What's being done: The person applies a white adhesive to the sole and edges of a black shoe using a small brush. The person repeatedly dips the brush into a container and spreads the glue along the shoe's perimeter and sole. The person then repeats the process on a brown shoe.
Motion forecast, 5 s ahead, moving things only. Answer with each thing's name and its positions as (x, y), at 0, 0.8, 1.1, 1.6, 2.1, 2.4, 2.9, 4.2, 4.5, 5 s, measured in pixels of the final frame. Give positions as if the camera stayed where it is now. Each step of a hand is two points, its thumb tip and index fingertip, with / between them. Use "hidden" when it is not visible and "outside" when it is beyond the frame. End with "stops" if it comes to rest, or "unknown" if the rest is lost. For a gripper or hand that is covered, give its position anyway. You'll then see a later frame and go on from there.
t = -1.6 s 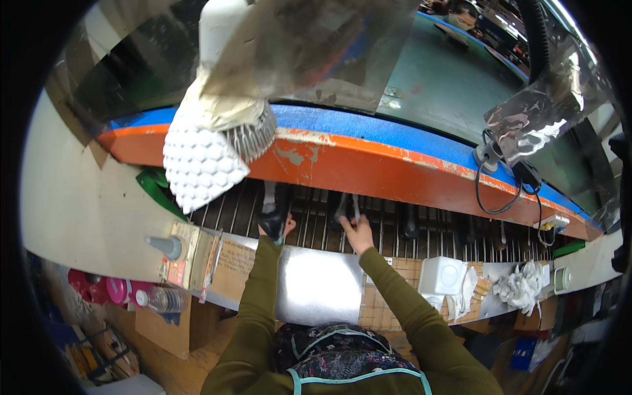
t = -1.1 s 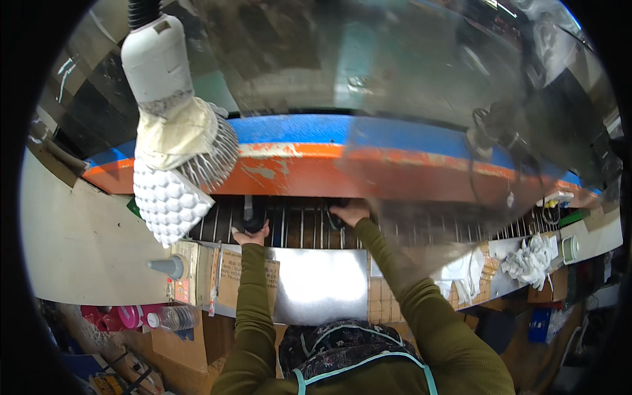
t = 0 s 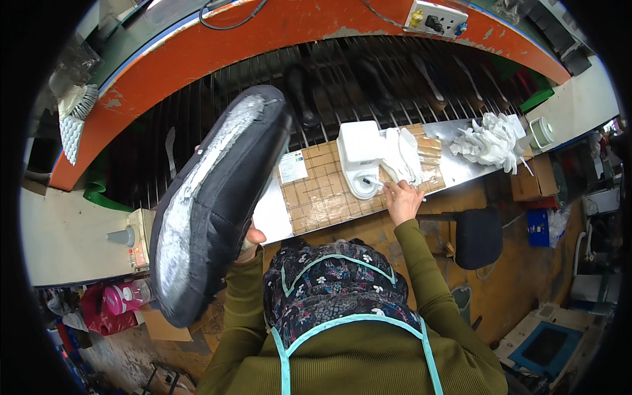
small white glue brush: (380, 185) (371, 183) (328, 193) (294, 111) (304, 129) (313, 155) (320, 184) (312, 157) (325, 177) (343, 192)
black shoe on teal last: (217, 197) (292, 174) (292, 169) (287, 182) (284, 172) (283, 164) (283, 162) (288, 170) (285, 164) (294, 164)
left hand: (243, 238)/(216, 182) (252, 173)/(235, 144) (282, 188)/(258, 146) (277, 204)/(260, 170) (281, 184)/(272, 173) (283, 169)/(272, 170) (282, 157)/(264, 151) (290, 163)/(262, 136) (287, 159)/(259, 129) (292, 158)/(266, 122)
right hand: (386, 189)/(387, 187) (383, 198)/(385, 183) (344, 207)/(342, 189) (322, 131)/(315, 112) (328, 138)/(320, 122) (335, 160)/(328, 144) (343, 186)/(336, 171) (334, 166)/(328, 153) (343, 185)/(336, 172) (360, 197)/(352, 183)

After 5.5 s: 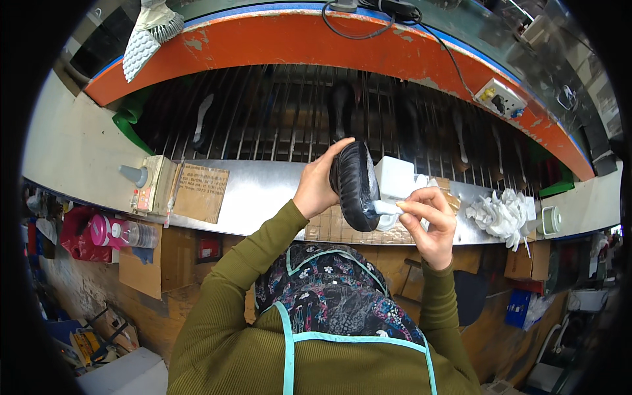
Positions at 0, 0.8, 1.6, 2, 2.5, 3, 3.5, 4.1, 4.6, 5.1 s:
small white glue brush: (387, 207) (397, 179) (396, 222) (393, 228) (391, 192) (382, 129) (374, 132) (379, 163) (376, 189) (366, 216)
black shoe on teal last: (355, 186) (381, 203) (266, 183) (274, 197) (353, 187) (349, 184) (340, 182) (344, 186) (343, 180) (330, 187)
left hand: (356, 191)/(352, 138) (375, 260)/(395, 224) (213, 190)/(258, 156) (234, 175)/(287, 168) (330, 190)/(346, 163) (336, 204)/(342, 163) (325, 195)/(337, 159) (327, 176)/(344, 158) (322, 167)/(339, 157) (307, 175)/(322, 165)
right hand: (398, 216)/(399, 202) (402, 182)/(403, 168) (400, 227)/(400, 225) (397, 231)/(395, 233) (402, 207)/(406, 196) (396, 150)/(399, 139) (388, 145)/(392, 132) (395, 172)/(396, 160) (396, 196)/(396, 185) (378, 228)/(378, 218)

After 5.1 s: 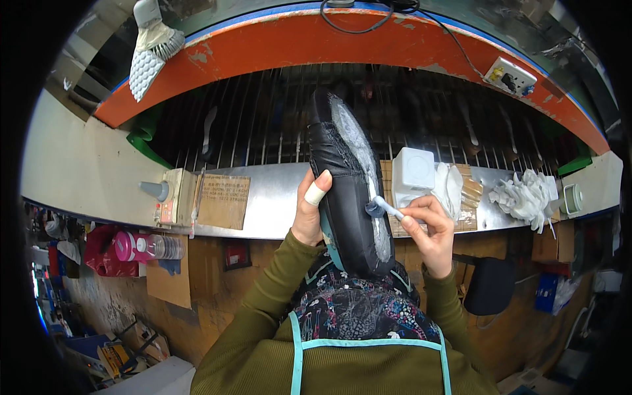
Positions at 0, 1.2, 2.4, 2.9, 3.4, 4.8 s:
small white glue brush: (389, 208) (373, 211) (369, 212) (338, 216) (325, 218) (366, 132)
black shoe on teal last: (351, 183) (324, 174) (328, 211) (313, 238) (285, 250) (271, 156)
left hand: (326, 173)/(341, 162) (308, 159)/(317, 145) (326, 164)/(356, 172) (346, 215)/(369, 238) (349, 220)/(361, 252) (267, 160)/(283, 161)
right hand: (402, 219)/(401, 210) (389, 219)/(385, 208) (381, 214)/(374, 203) (350, 210)/(336, 202) (335, 206)/(321, 200) (365, 133)/(364, 143)

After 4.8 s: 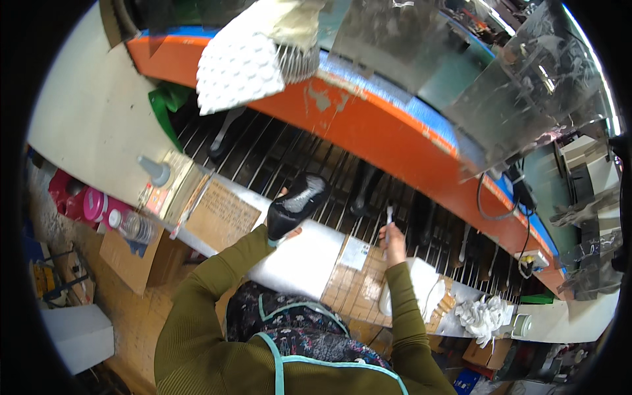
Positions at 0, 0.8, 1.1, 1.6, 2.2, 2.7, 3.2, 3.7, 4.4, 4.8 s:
small white glue brush: (389, 219) (406, 215) (410, 295) (400, 308) (394, 312) (427, 338) (455, 297) (455, 301) (428, 322) (438, 310)
black shoe on teal last: (296, 205) (311, 158) stops
black shoe on teal last: (365, 188) (366, 208) (338, 283) (324, 300) (362, 323) (404, 318) (398, 329) (403, 328) (406, 312) (407, 306)
left hand: (283, 194)/(299, 206) (307, 199)/(318, 215) (312, 282)/(348, 277) (352, 344)/(364, 276) (361, 334)/(370, 317) (394, 314)/(402, 320) (386, 325)/(397, 333) (392, 321)/(402, 331) (398, 308)/(412, 311) (400, 302)/(410, 308)
right hand: (389, 221)/(381, 227) (383, 218)/(392, 221) (389, 308)/(394, 301) (400, 314)/(403, 314) (397, 314)/(392, 314) (429, 345)/(440, 340) (454, 311)/(465, 306) (459, 310)/(466, 305) (435, 327)/(440, 321) (439, 323)/(443, 316)

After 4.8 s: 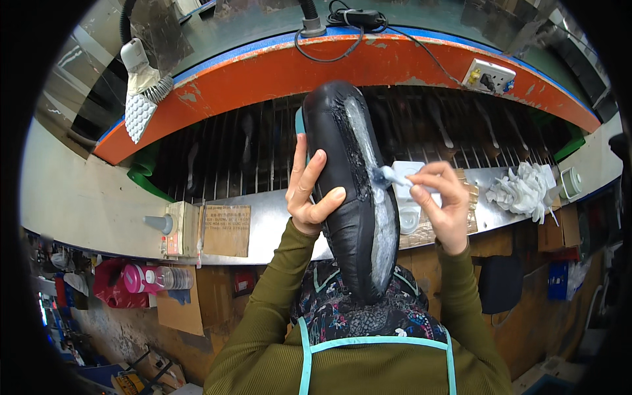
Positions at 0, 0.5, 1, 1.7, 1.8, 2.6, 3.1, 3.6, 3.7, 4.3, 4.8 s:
small white glue brush: (397, 178) (383, 215) (385, 199) (389, 229) (389, 236) (386, 234) (377, 220) (393, 231) (395, 231) (398, 200) (430, 226)
black shoe on teal last: (352, 190) (341, 193) (343, 191) (348, 185) (348, 187) (343, 206) (337, 201) (347, 197) (348, 195) (375, 202) (369, 216)
left hand: (347, 190)/(340, 183) (343, 195)/(340, 194) (346, 191)/(344, 191) (350, 183)/(346, 173) (350, 184)/(345, 171) (339, 198)/(333, 175) (333, 194)/(327, 171) (339, 191)/(333, 162) (341, 192)/(335, 161) (371, 223)/(366, 175) (377, 238)/(388, 206)
right hand: (412, 193)/(408, 181) (398, 226)/(397, 214) (400, 207)/(400, 195) (406, 233)/(405, 221) (407, 237)/(406, 226) (399, 245)/(398, 235) (391, 227)/(389, 217) (404, 237)/(401, 227) (406, 236)/(403, 226) (404, 204)/(400, 193) (425, 208)/(414, 202)

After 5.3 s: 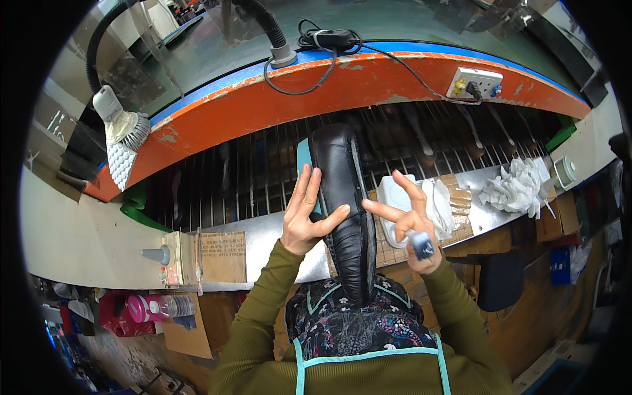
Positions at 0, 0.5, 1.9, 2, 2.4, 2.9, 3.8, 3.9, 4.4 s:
small white glue brush: (421, 244) (375, 227) (395, 253) (372, 280) (330, 296) (386, 234) (409, 230) (409, 231) (407, 219)
black shoe on teal last: (345, 209) (347, 227) (303, 263) (302, 258) (306, 248) (296, 249) (296, 263) (297, 259) (342, 236)
left hand: (340, 211)/(349, 205) (341, 226)/(345, 220) (312, 251)/(333, 234) (313, 255)/(331, 237) (315, 242)/(327, 228) (310, 242)/(314, 227) (300, 268)/(320, 249) (315, 264)/(324, 244) (305, 220)/(340, 213)
right hand: (413, 242)/(398, 235) (389, 244)/(358, 213) (390, 260)/(376, 264) (367, 287)/(360, 277) (338, 322)/(344, 286) (383, 252)/(382, 249) (416, 233)/(417, 233) stops

